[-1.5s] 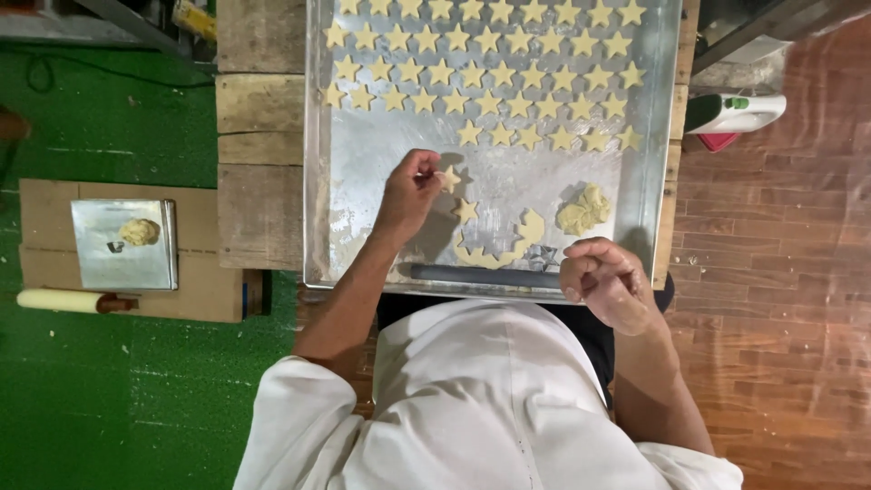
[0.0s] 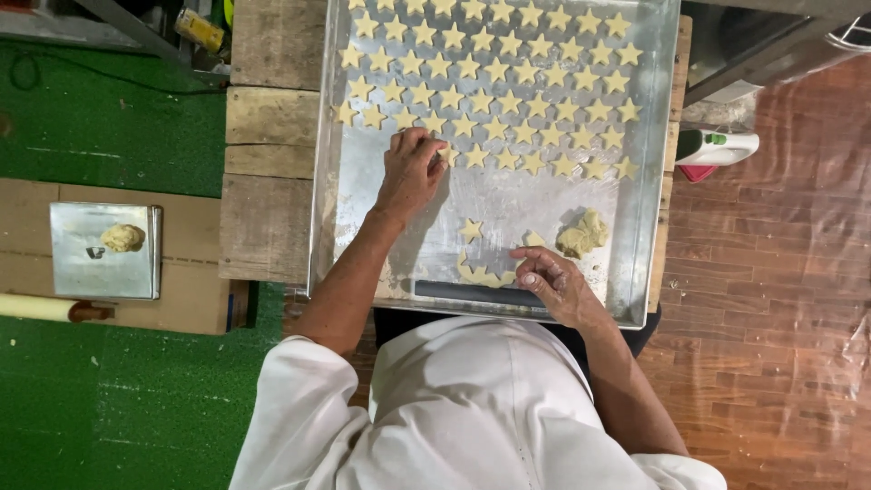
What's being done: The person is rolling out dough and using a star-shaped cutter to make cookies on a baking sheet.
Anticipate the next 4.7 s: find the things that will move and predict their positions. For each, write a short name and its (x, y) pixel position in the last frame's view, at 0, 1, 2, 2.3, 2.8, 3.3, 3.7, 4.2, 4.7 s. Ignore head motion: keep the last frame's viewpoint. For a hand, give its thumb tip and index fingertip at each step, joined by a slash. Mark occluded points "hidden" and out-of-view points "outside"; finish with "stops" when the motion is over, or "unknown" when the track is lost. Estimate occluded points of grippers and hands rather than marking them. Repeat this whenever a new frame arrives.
star-shaped dough cookie: (471, 229) (471, 229) (478, 235) (431, 177) (412, 153) (414, 153) stops
thin toothpick: (501, 250) (518, 240) (520, 244) (521, 243) (516, 240) (514, 241) (514, 241) (516, 241) hidden
left hand: (443, 165)/(444, 149) (461, 203)/(468, 193) (477, 235)/(476, 232) (427, 184)/(430, 175) (413, 165)/(405, 146) (410, 160)/(404, 159) (412, 158)/(407, 157) (415, 159)/(404, 150) (411, 165)/(405, 148)
right hand: (525, 273)/(513, 254) (535, 258)/(527, 245) (539, 254)/(532, 246) (538, 253)/(531, 245) (534, 252)/(527, 243) (531, 252)/(523, 243) (530, 252)/(522, 243) (530, 253)/(522, 244) (578, 242)/(570, 237)

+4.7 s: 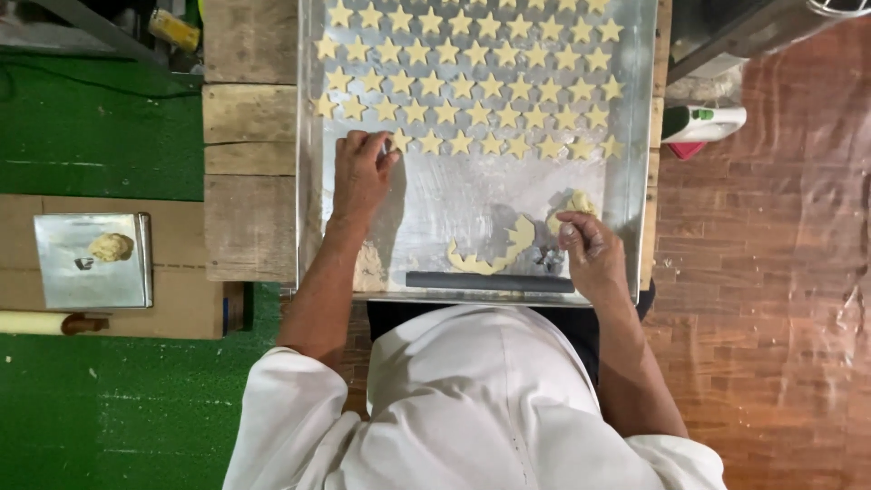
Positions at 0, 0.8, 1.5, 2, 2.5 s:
curved strip of scrap dough: (493, 261) (492, 249) (491, 235) (479, 229) hidden
left hand: (395, 155)/(387, 138) (475, 240)/(479, 239) (486, 235)/(490, 218) (471, 234)/(479, 224) (457, 247)/(475, 242)
right hand: (566, 223)/(558, 219) (515, 237)/(510, 225) (508, 235)/(504, 223) (505, 242)/(500, 225) (741, 337)/(731, 330)

